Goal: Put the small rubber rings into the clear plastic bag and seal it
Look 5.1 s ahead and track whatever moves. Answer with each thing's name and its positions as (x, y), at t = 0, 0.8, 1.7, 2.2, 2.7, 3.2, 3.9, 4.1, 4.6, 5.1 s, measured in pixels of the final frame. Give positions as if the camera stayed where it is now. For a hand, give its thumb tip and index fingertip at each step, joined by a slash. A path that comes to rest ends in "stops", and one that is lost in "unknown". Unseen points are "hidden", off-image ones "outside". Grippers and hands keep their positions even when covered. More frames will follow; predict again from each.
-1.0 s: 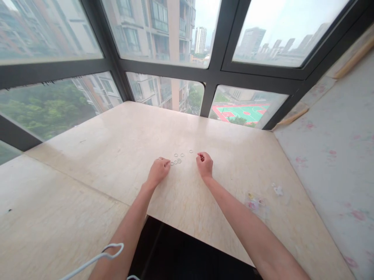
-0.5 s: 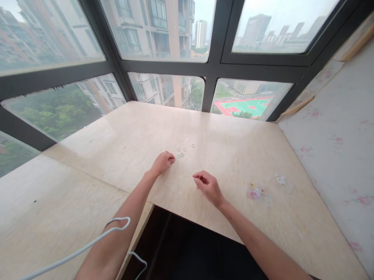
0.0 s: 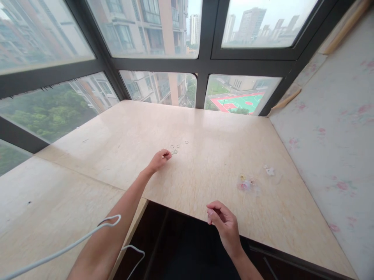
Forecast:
small rubber ring: (170, 156) (255, 183) hidden hidden hidden hidden hidden hidden hidden hidden
small rubber ring: (186, 142) (186, 142) (186, 142) (186, 142) (186, 142) (188, 142) (185, 148) (189, 152) (238, 171) (260, 185)
left hand: (170, 156)/(170, 158) (258, 184)/(252, 183) (218, 176)/(216, 176) (201, 184)/(203, 185) (196, 197)/(203, 199) (196, 198)/(200, 200) (197, 197)/(201, 199) (197, 197)/(202, 199) (199, 196)/(204, 197) (200, 196)/(205, 196)
right hand: (210, 210)/(207, 209) (269, 224)/(263, 219) (268, 225)/(261, 222) (253, 214)/(249, 212) (191, 165)/(190, 162) (190, 144)/(187, 144) (185, 150)/(187, 151) (185, 153)/(191, 155) (239, 174)/(239, 175) (260, 190)/(260, 190)

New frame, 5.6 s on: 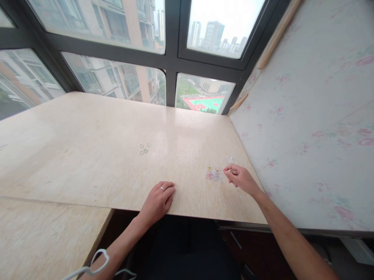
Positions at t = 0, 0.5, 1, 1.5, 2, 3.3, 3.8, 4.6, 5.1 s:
left hand: (173, 193)/(178, 192) (162, 170)/(165, 169) (141, 156)/(143, 154) (140, 155)/(141, 156) (152, 154)/(147, 157) (216, 173)/(220, 175) (187, 169)/(188, 170) (146, 177)/(149, 177) (146, 177)/(149, 176)
right hand: (224, 172)/(225, 174) (235, 178)/(239, 180) (235, 180)/(236, 182) (235, 180)/(235, 181) (235, 179)/(236, 182) (239, 176)/(242, 179) (240, 177)/(242, 179) (173, 153)/(173, 154) (145, 153)/(146, 153)

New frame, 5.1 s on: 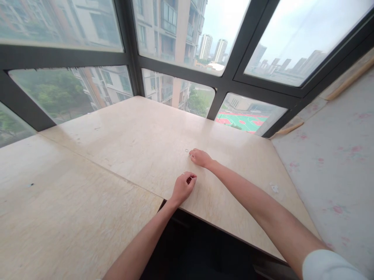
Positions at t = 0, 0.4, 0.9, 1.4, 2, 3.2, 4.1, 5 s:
small rubber ring: (191, 156) (190, 156) (194, 157) (197, 158) (218, 160) (272, 202) hidden hidden
small rubber ring: (198, 158) (198, 158) (198, 158) (198, 158) (198, 158) (198, 158) (200, 163) (221, 167)
left hand: (194, 179)/(196, 179) (194, 179)/(196, 179) (194, 179)/(197, 179) (195, 179)/(197, 179) (195, 178)/(196, 179) (197, 173)/(193, 172) (197, 165)/(200, 163) (219, 164)/(214, 167)
right hand: (191, 157)/(190, 157) (191, 156)/(192, 158) (195, 158)/(195, 160) (199, 160)/(198, 162) (219, 161)/(219, 164) (275, 203)/(271, 204) (289, 210)/(284, 209) (289, 210)/(284, 209)

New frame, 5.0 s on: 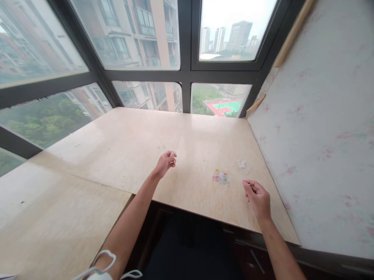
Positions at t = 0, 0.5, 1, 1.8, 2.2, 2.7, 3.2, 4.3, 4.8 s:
small rubber ring: (175, 156) (218, 167) hidden hidden hidden hidden hidden hidden hidden
small rubber ring: (164, 146) (164, 146) (164, 146) (164, 146) (164, 146) (164, 146) (164, 147) (187, 158) (235, 177)
left hand: (176, 154)/(174, 158) (218, 167)/(217, 169) (225, 177)/(227, 176) (189, 170)/(192, 168) (166, 180)/(169, 183) (164, 187)/(166, 190) (165, 187)/(165, 190) (165, 186)/(167, 188) (167, 182)/(167, 182)
right hand: (243, 182)/(243, 183) (245, 182)/(243, 183) (245, 182)/(243, 182) (243, 183)/(244, 183) (243, 181)/(245, 182) (177, 147)/(179, 148) (164, 149)/(165, 151) (187, 161)/(188, 161) (235, 178)/(237, 181)

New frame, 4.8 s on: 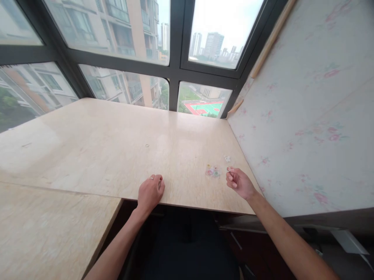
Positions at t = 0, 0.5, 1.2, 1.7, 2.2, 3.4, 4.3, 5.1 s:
small rubber ring: (147, 145) (147, 145) (147, 145) (148, 146) (147, 147) (208, 167) (217, 167) hidden
left hand: (162, 181)/(162, 181) (162, 178)/(162, 180) (149, 153)/(150, 153) (146, 148)/(149, 147) (147, 148)/(147, 149) (210, 162)/(205, 166) (216, 169)/(219, 169) (219, 168)/(220, 168)
right hand: (230, 170)/(230, 172) (220, 173)/(222, 173) (228, 175)/(227, 173) (229, 176)/(229, 174) (229, 176)/(228, 175) (231, 174)/(229, 173) stops

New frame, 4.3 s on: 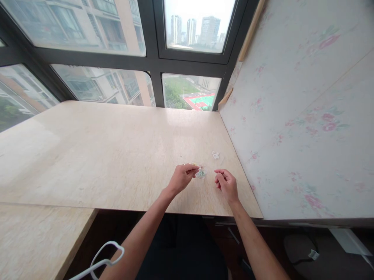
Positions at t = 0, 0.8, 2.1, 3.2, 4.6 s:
clear plastic lid with white decoration: (217, 157) (217, 157) (217, 155) (199, 167) (199, 168)
left hand: (197, 171)/(201, 170) (201, 170)/(203, 168) (170, 172)/(172, 172) stops
right hand: (217, 174)/(215, 172) (218, 173)/(216, 172) (213, 157)/(215, 152) (197, 176)/(196, 159) (198, 176)/(197, 160)

